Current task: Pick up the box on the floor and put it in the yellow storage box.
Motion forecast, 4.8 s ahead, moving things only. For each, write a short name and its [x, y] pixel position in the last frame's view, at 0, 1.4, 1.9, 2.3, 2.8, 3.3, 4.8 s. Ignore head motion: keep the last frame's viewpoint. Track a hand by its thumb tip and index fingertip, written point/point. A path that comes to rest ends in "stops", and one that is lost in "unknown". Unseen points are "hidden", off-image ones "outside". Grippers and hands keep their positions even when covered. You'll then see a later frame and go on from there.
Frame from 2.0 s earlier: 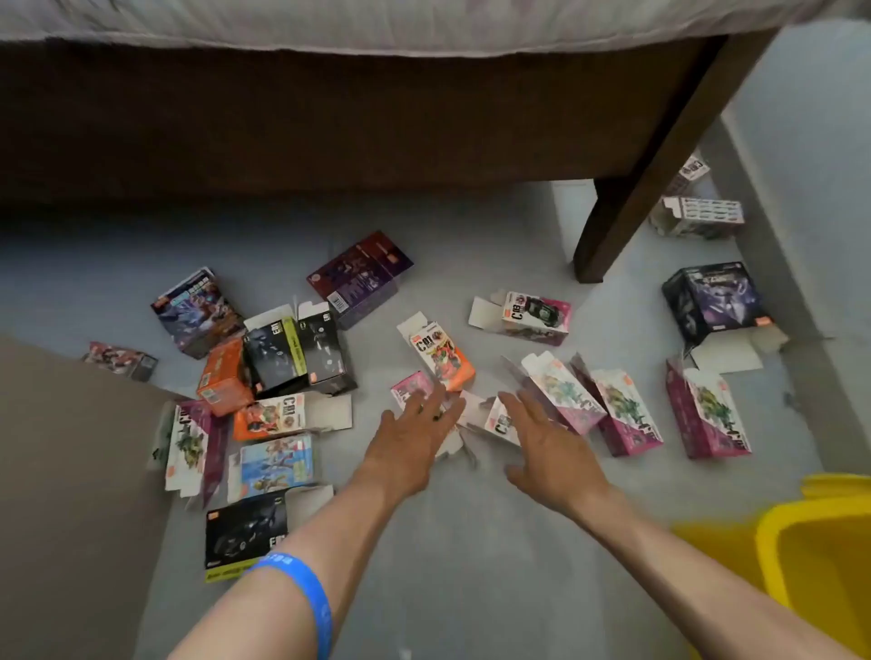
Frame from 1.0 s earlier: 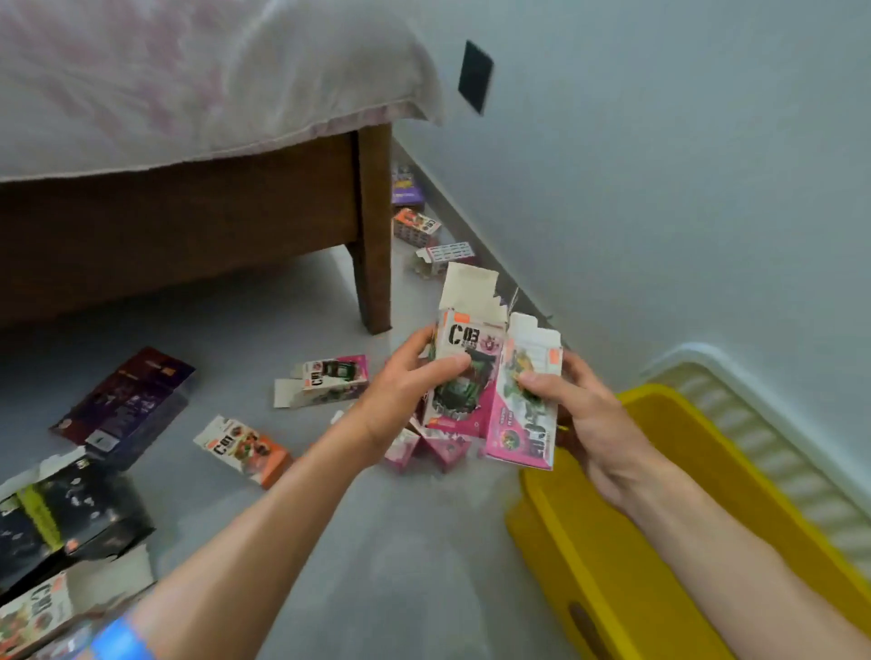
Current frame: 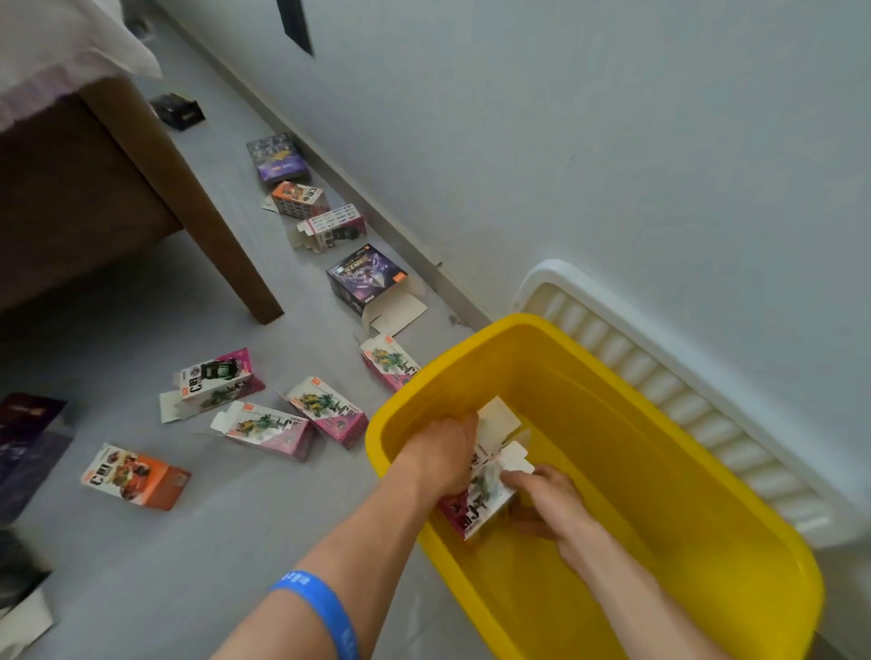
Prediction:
pink and white C03 toy box: [479, 456] hidden hidden hidden [418, 472] stops
pink and white C03 toy box: [493, 490] [442, 507] [442, 507] [442, 507] [442, 507] [442, 507] [468, 476]
pink and white C03 toy box: [265, 429] [265, 429] [251, 440] [229, 453] [219, 329] [441, 435] [494, 572]
pink and white C03 toy box: [327, 410] [327, 410] [307, 439] [245, 409] [327, 316] [508, 440] [559, 616]
left hand: [455, 462]/[469, 414] [296, 442]/[283, 407] [273, 453]/[253, 436] [261, 445]/[216, 443] [262, 351]/[203, 295] [453, 462]/[437, 390] [466, 517]/[468, 503]
right hand: [500, 475]/[514, 473] [275, 430]/[275, 372] [314, 458]/[305, 414] [247, 422]/[262, 371] [358, 300]/[340, 308] [490, 456]/[511, 431] [559, 530]/[557, 528]

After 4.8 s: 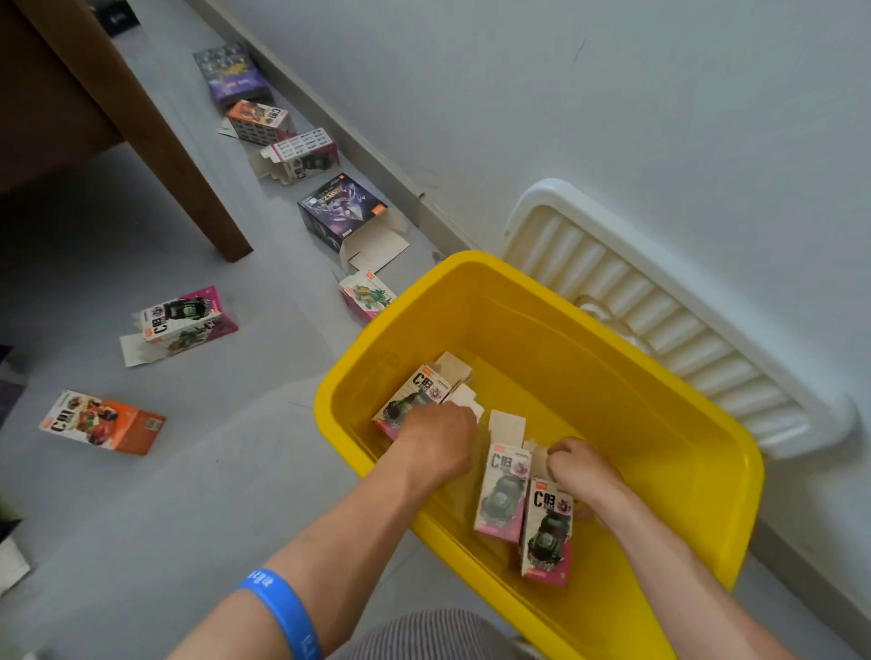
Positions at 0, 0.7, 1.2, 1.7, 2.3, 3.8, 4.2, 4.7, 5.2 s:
pink and white C03 toy box: [412, 399] [412, 399] [424, 390] [428, 456] [388, 445] [307, 396] stops
pink and white C03 toy box: [457, 408] [441, 439] [483, 433] [470, 410] [440, 429] [340, 419] stops
pink and white C03 toy box: [547, 531] [529, 526] stops
left hand: [456, 447]/[457, 433] [412, 424]/[438, 399] [459, 456]/[449, 395] [471, 446]/[450, 392] [424, 420]/[439, 375] [248, 447]/[265, 415] outside outside outside
right hand: [546, 455]/[543, 454] [461, 426]/[478, 388] [498, 408]/[494, 396] [458, 383]/[474, 371] [450, 408]/[481, 367] [308, 359]/[321, 335] [70, 388]/[64, 360] outside [56, 439]/[64, 417]

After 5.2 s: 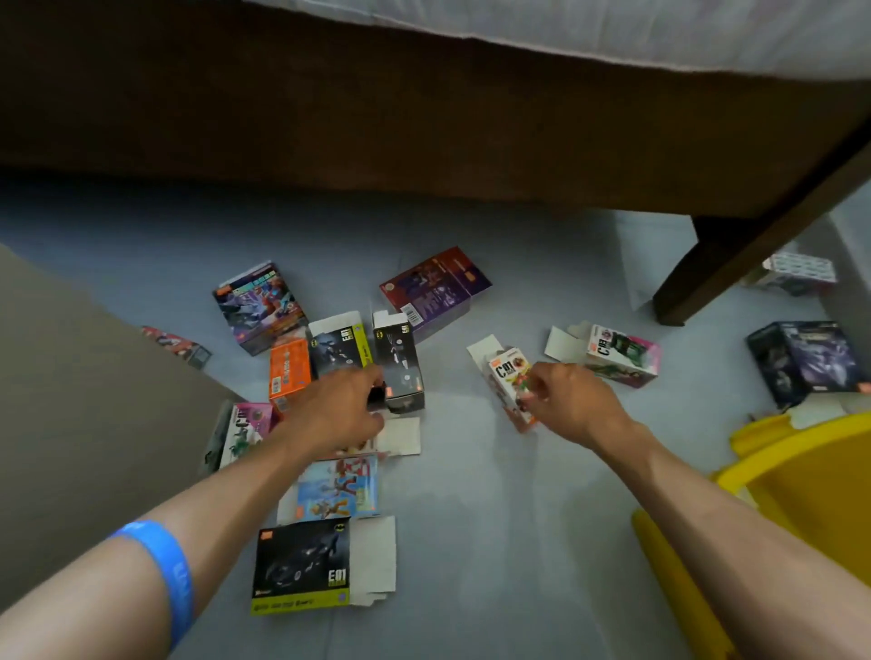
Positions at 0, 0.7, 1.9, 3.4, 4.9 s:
orange and white C01 toy box: [514, 386] [502, 345] outside outside outside
pink and white C03 toy box: [622, 355] [597, 353] outside [844, 573] hidden
left hand: [374, 418]/[380, 391] [520, 360]/[492, 327] outside [759, 608]/[777, 553] [481, 377]/[501, 333]
right hand: [530, 397]/[533, 380] [590, 358]/[602, 336] outside outside [622, 406]/[615, 370]

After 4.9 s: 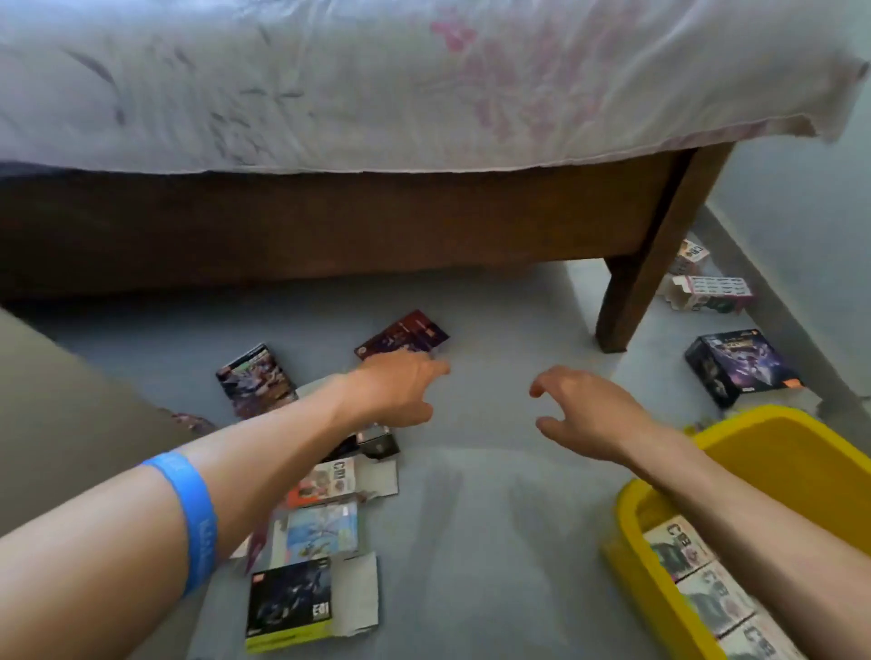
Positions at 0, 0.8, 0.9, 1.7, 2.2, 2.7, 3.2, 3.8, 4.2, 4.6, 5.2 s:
orange and white C01 toy box: hidden [269, 425] [272, 421] [384, 351] outside [825, 593] [785, 536] [718, 518] [661, 548] stops
orange and white C01 toy box: [321, 482] [321, 482] [321, 482] [446, 421] outside outside [849, 647] [844, 641] hidden hidden hidden
pink and white C03 toy box: [253, 542] [253, 542] [253, 542] [253, 542] [253, 542] [253, 542] [253, 542] [253, 542] [253, 542] [253, 542] [238, 500]
light blue toy box: [320, 531] [320, 531] [320, 531] [320, 531] [320, 531] [320, 531] [320, 531] [320, 531] [320, 531] [320, 531] [338, 546]
left hand: [413, 408]/[430, 372] [293, 457]/[277, 442] [297, 449]/[277, 441] [397, 389]/[381, 356] [846, 534]/[837, 437] [771, 579]/[803, 541] [740, 552]/[739, 494] [721, 562]/[691, 498] [592, 391]/[588, 369] [315, 521]/[321, 486] [256, 532]/[231, 500]
right hand: [526, 416]/[522, 389] [350, 501]/[333, 459] [339, 510]/[312, 463] [457, 422]/[448, 373] outside outside outside outside [614, 447]/[618, 437] [447, 478]/[431, 458] [354, 576]/[372, 516]

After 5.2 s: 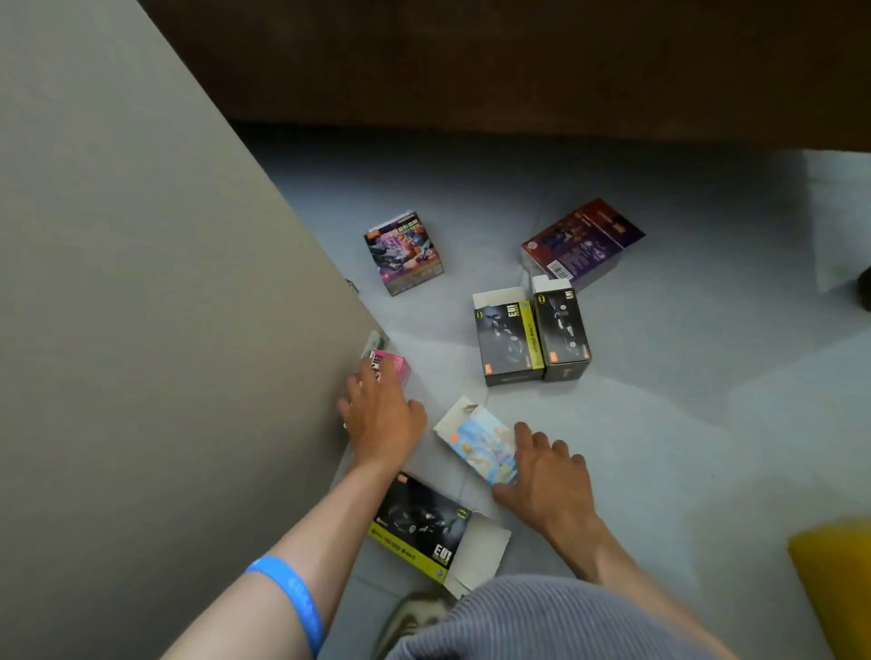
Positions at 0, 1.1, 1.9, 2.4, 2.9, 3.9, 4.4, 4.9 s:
pink and white C03 toy box: [385, 370] outside outside outside outside outside stops
light blue toy box: [483, 444] outside outside outside outside hidden hidden hidden
black and yellow E01 toy box: [419, 524] [419, 524] [419, 524] [419, 524] [419, 524] [419, 524] [419, 524] [464, 464]
left hand: [407, 407]/[386, 370] outside outside outside outside outside [450, 441]/[462, 401] [461, 503]/[477, 428]
right hand: [499, 478]/[522, 426] outside outside outside outside outside [652, 441]/[625, 416] [542, 400]/[549, 398]

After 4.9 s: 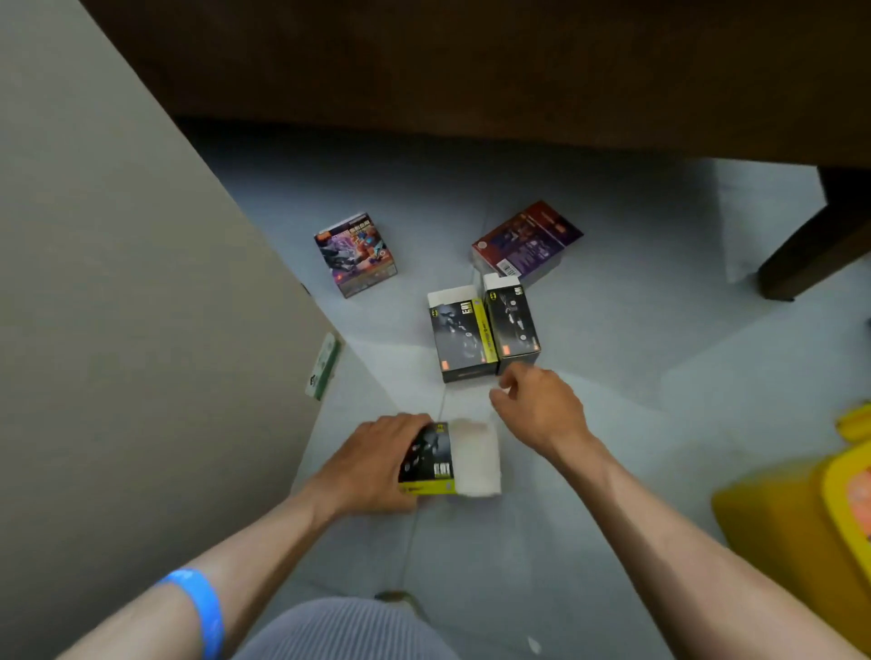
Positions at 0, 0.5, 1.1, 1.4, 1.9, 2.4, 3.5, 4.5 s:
black and yellow E01 toy box: [426, 459] [723, 332] outside outside outside outside outside hidden
left hand: [424, 497]/[437, 422] [748, 403]/[765, 253] outside outside outside outside outside [513, 361]/[488, 327]
right hand: [498, 390]/[504, 388] [819, 263]/[793, 295] outside outside outside outside outside [551, 331]/[541, 287]

